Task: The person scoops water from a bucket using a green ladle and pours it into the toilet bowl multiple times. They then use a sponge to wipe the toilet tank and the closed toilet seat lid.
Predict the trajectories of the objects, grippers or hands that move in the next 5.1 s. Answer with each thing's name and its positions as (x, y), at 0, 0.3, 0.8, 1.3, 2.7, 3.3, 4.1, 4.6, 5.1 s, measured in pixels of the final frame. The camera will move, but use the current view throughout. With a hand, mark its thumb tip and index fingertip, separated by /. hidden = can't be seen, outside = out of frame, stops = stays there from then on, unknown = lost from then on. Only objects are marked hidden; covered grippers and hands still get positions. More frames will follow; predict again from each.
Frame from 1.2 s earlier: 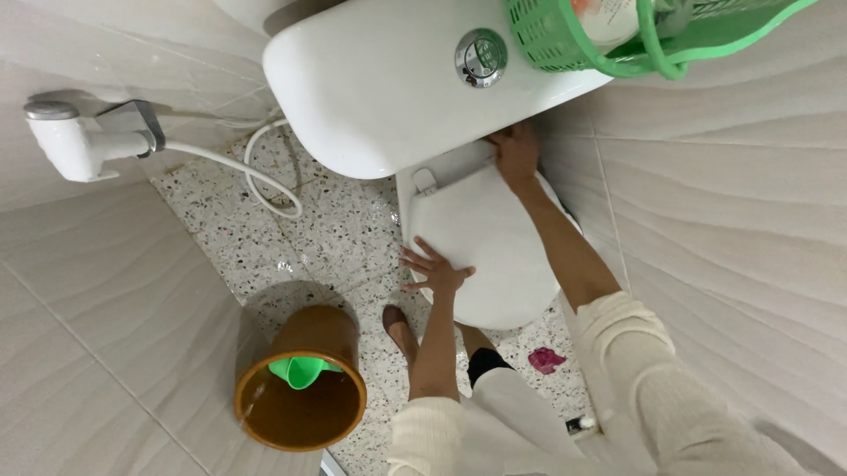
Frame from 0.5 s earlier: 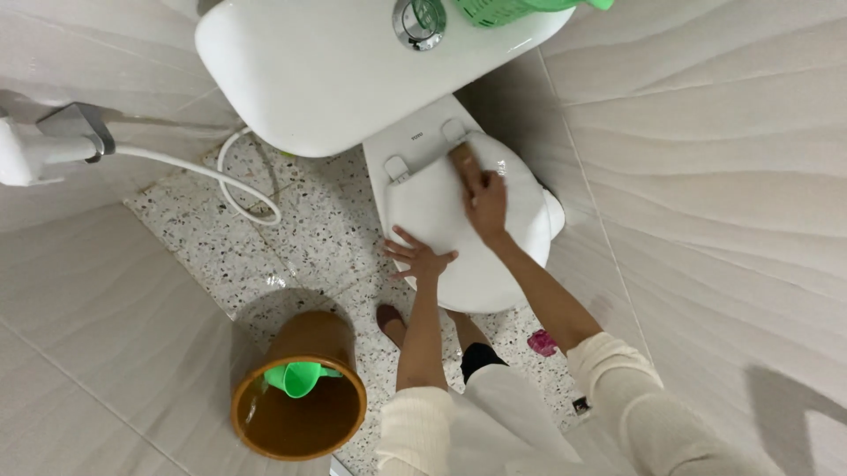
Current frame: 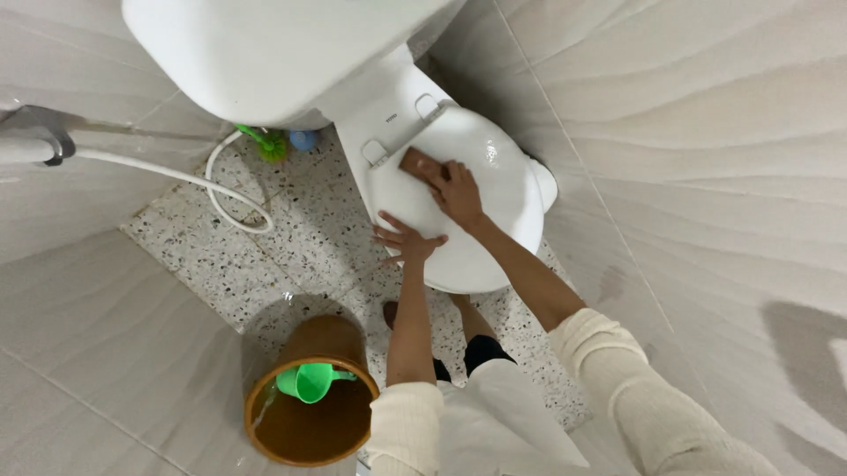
brown sponge: (422, 167) (532, 193) (473, 233) (486, 254) (404, 216) (511, 175) (545, 232) (508, 237) (489, 88)
left hand: (446, 235)/(378, 216) (428, 257)/(376, 233) (409, 288)/(367, 269) (416, 293)/(377, 270) (438, 285)/(399, 278) (436, 294)/(399, 285) (444, 311)/(412, 296) (447, 297)/(432, 282) (496, 226)/(442, 202)
right hand: (435, 188)/(429, 163) (511, 203)/(541, 187) (477, 248)/(501, 228) (479, 271)/(492, 248) (422, 229)/(395, 219) (495, 198)/(503, 174) (530, 244)/(552, 225) (505, 254)/(511, 233) (481, 113)/(496, 76)

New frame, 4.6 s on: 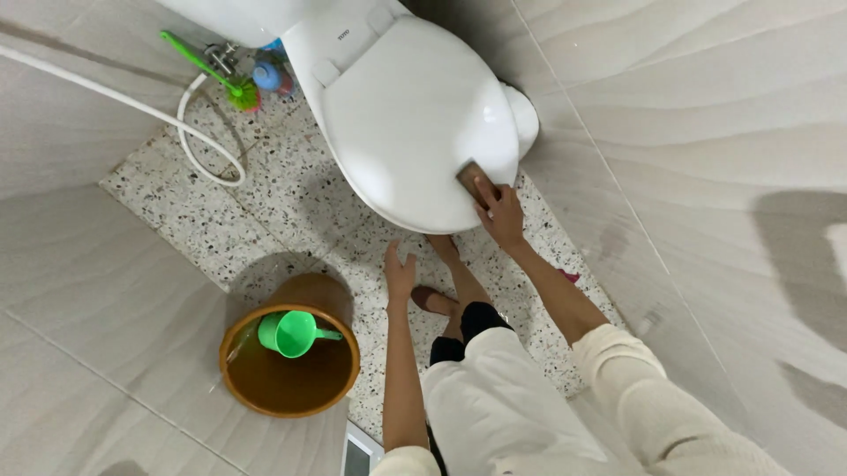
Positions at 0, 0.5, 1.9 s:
brown sponge: (476, 182) (445, 8) (393, 139)
left hand: (412, 252)/(397, 238) (464, 172)/(400, 146) (409, 225)/(366, 207)
right hand: (475, 204)/(477, 177) (440, 40)/outside (408, 142)/(386, 125)

